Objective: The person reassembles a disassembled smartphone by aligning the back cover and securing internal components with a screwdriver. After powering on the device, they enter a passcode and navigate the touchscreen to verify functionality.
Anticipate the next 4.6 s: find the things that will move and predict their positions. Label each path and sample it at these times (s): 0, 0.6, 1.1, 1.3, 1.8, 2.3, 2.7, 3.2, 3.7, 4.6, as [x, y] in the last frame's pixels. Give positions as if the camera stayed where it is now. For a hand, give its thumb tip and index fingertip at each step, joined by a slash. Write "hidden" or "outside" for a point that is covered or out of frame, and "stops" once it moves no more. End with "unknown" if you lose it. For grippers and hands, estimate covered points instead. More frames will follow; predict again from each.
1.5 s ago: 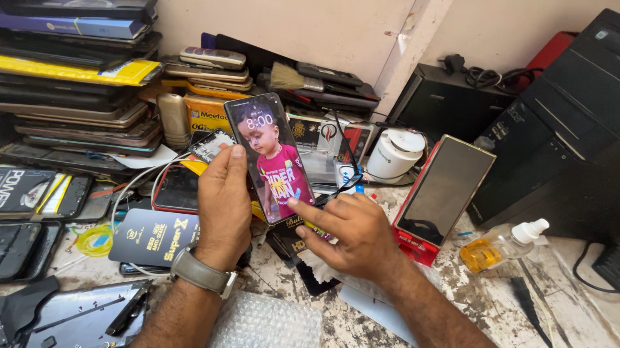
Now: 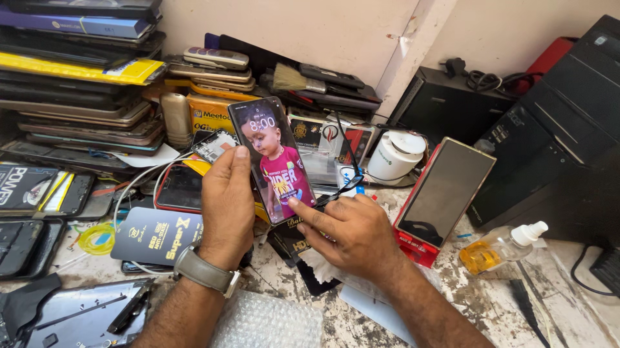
black touchscreen smartphone: [271, 159] [271, 160] [271, 159] [271, 159] [273, 158] [275, 159] [274, 159] [275, 160] [276, 162] [312, 177]
left hand: [241, 149]/[264, 154] [242, 149]/[265, 153] [241, 148]/[266, 149] [241, 149]/[266, 150] [243, 150]/[268, 151] [244, 150]/[267, 152] [244, 149]/[268, 153] [245, 150]/[268, 152] [245, 149]/[270, 153] [280, 163]/[301, 168]
right hand: [301, 230]/[291, 202] [303, 230]/[291, 203] [305, 227]/[302, 187] [305, 228]/[304, 191] [303, 231]/[292, 205] [303, 232]/[293, 207] [301, 232]/[296, 194] [302, 232]/[291, 204] [302, 229]/[296, 198] [345, 204]/[338, 187]

